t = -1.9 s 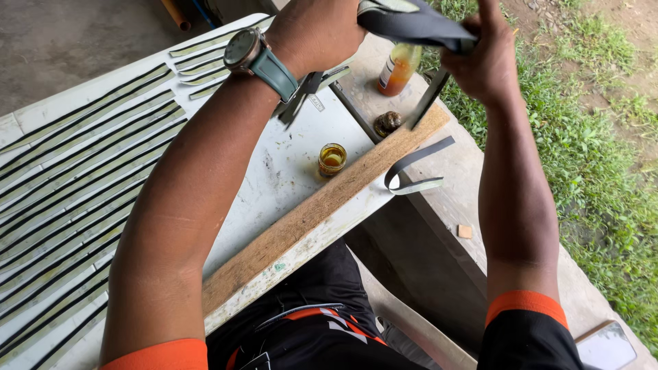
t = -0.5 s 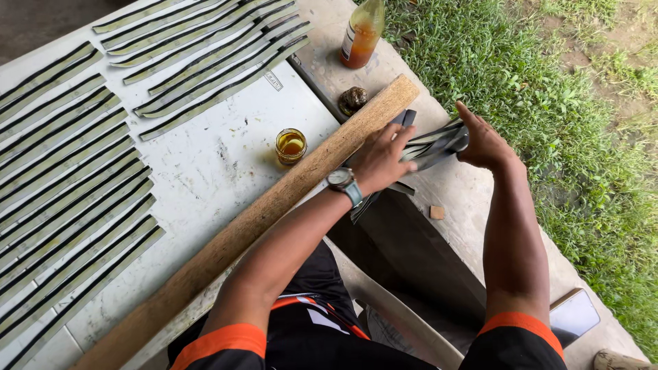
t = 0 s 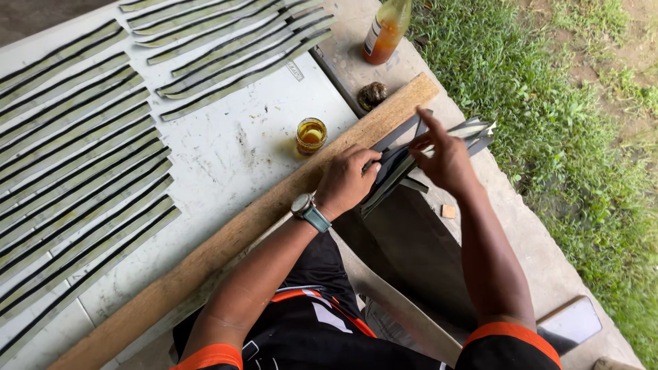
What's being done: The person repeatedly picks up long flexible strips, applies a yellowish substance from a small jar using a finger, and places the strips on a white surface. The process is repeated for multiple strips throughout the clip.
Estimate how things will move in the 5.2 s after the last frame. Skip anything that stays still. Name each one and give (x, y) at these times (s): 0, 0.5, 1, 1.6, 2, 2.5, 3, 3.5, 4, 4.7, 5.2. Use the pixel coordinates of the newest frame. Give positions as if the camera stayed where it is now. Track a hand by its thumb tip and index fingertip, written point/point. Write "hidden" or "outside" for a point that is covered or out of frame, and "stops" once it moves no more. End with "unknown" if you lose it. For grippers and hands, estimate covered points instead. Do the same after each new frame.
long black and pale green strip: (386, 144) (377, 151) (366, 168) (334, 204) (337, 220) (273, 237) (263, 240) (290, 208) (321, 170) (299, 177) (297, 182)
left hand: (375, 165)/(376, 157) (357, 181)/(356, 158) (356, 170)/(353, 164) (345, 210)/(346, 203) (341, 238)/(341, 219) (256, 241)/(247, 240) (211, 249)/(202, 255) (233, 247)/(244, 249) (233, 233)/(232, 223) (227, 243)/(229, 237) (227, 243)/(230, 237)
right hand: (413, 152)/(420, 106) (394, 181)/(420, 126) (385, 180)/(417, 126) (405, 181)/(404, 134) (361, 220)/(397, 138) (307, 241)/(308, 167) (321, 256)/(304, 191) (381, 155)/(389, 125) (400, 121)/(421, 80) (343, 153)/(311, 142) (349, 154)/(314, 142)

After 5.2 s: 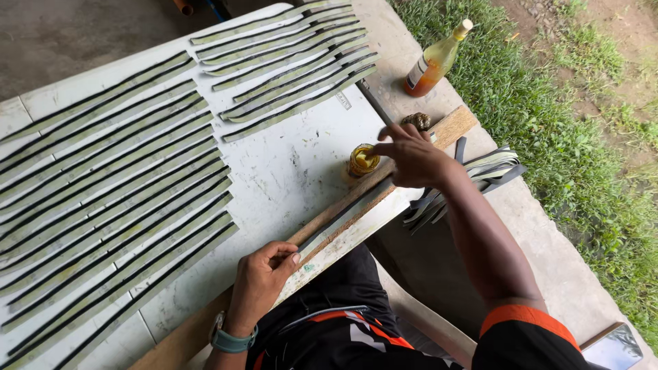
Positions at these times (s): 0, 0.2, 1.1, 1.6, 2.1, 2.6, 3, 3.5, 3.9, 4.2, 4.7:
long black and pale green strip: (362, 198) (369, 212) (367, 197) (368, 191) (366, 192) (363, 196) (361, 195) (360, 199) (359, 195) (361, 198) (352, 203)
left hand: (298, 256)/(297, 251) (297, 258)/(295, 254) (290, 254)/(286, 250) (291, 253)/(287, 252) (290, 259)/(288, 257) (290, 261)/(288, 260) (292, 265)/(291, 262) stops
right hand: (405, 173)/(370, 162) (438, 182)/(417, 155) (449, 146)/(457, 108) (463, 131)/(496, 83) (446, 167)/(437, 129) (441, 173)/(429, 133) (426, 184)/(418, 142) (431, 181)/(414, 148) (425, 186)/(404, 158) (440, 170)/(432, 141) (393, 176)/(376, 165)

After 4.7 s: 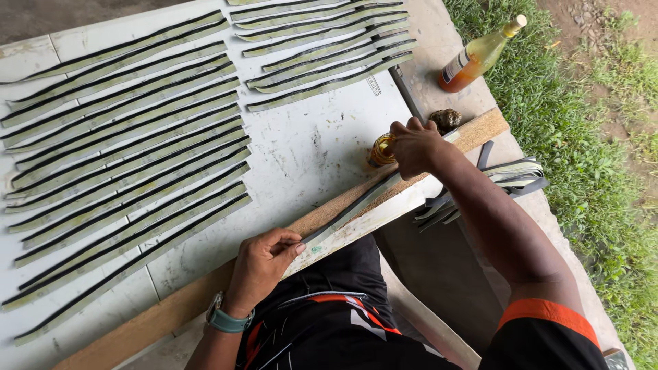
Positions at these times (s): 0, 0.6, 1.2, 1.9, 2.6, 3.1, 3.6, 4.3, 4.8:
long black and pale green strip: (373, 192) (380, 222) (453, 203) (410, 174) (381, 190) (377, 193) (386, 187) stops
left hand: (302, 247)/(300, 240) (295, 241)/(293, 237) (380, 236)/(377, 230) (326, 224)/(324, 216) (298, 255)/(297, 248) (291, 259)/(290, 252) (295, 237)/(294, 230) (298, 241)/(295, 237) (300, 244)/(298, 240)
right hand: (417, 172)/(400, 159) (462, 191)/(490, 145) (456, 179)/(501, 143) (518, 132)/(547, 89) (441, 203)/(437, 154) (450, 146)/(464, 105) (494, 134)/(505, 98) (440, 206)/(439, 153) (417, 225)/(409, 168)

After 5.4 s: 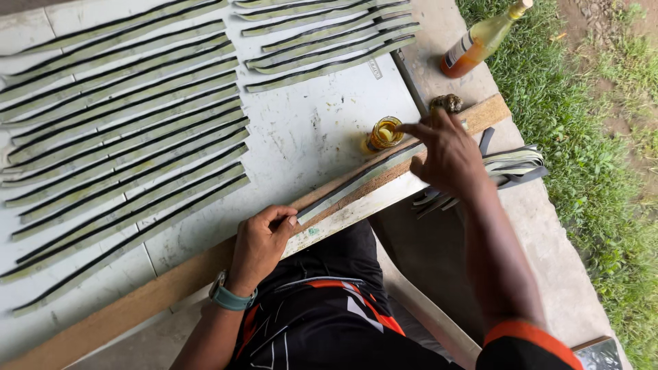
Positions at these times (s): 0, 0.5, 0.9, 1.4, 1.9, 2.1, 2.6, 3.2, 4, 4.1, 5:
long black and pale green strip: (372, 170) (375, 163) (385, 180) (395, 192) (359, 174) (360, 172) (351, 166) (350, 170) (344, 176) stops
left hand: (294, 219)/(295, 213) (301, 213)/(298, 207) (300, 214)/(297, 207) (305, 212)/(297, 211) (273, 224)/(270, 226) (272, 221)/(270, 224) (268, 210)/(265, 220) (266, 210)/(265, 216) (264, 219)/(264, 219) (261, 219)/(261, 218) (250, 217)/(254, 212)
right hand: (414, 157)/(397, 126) (411, 153)/(384, 135) (437, 160)/(418, 126) (446, 130)/(450, 78) (397, 238)/(383, 172) (369, 238)/(357, 174) (323, 246)/(305, 189) (310, 248)/(289, 209) (403, 135)/(403, 122) (402, 131)/(407, 111) (290, 264)/(268, 221)

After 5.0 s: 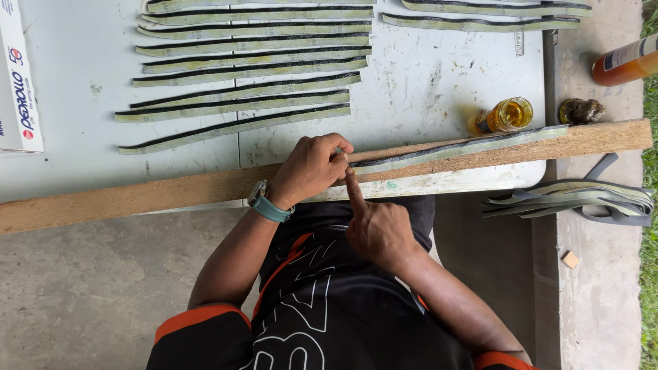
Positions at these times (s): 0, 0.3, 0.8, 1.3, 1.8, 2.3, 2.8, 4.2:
long black and pale green strip: (455, 148) (459, 146) (458, 141) (447, 153) (446, 161) (503, 177) (580, 142) (493, 151)
left hand: (343, 155)/(347, 152) (353, 172)/(350, 157) (356, 173)/(354, 167) (344, 171)/(342, 160) (342, 170)/(337, 155) (391, 190)/(392, 169) (452, 161)/(449, 143) (381, 178)/(378, 159)
right hand: (360, 216)/(358, 166) (365, 225)/(360, 183) (542, 143)/(519, 105) (547, 152)/(523, 117) (486, 189)/(546, 120) (573, 142)/(657, 111) outside (518, 193)/(528, 139)

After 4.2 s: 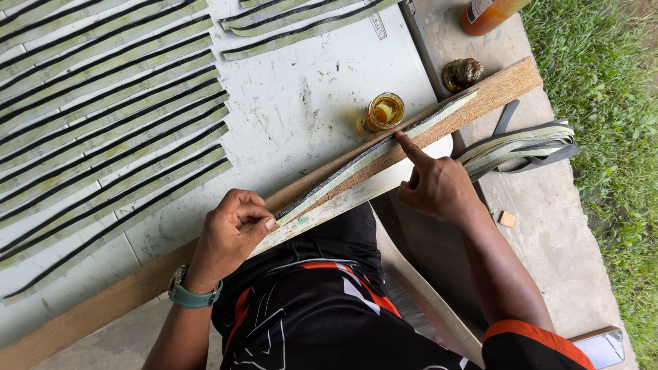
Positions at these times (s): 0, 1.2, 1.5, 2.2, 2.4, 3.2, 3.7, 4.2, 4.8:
long black and pale green strip: (370, 155) (364, 160) (362, 168) (350, 163) (357, 159) (355, 162) (354, 160) (352, 167) (353, 167)
left hand: (271, 220)/(263, 202) (261, 221)/(250, 202) stops
right hand: (409, 185)/(402, 129) (474, 157)/(471, 117) (491, 134)/(523, 90) (439, 150)/(408, 116) (433, 208)/(412, 139) (387, 188)/(381, 144) (397, 175)/(393, 146) (403, 127)/(404, 115) (374, 183)/(343, 161)

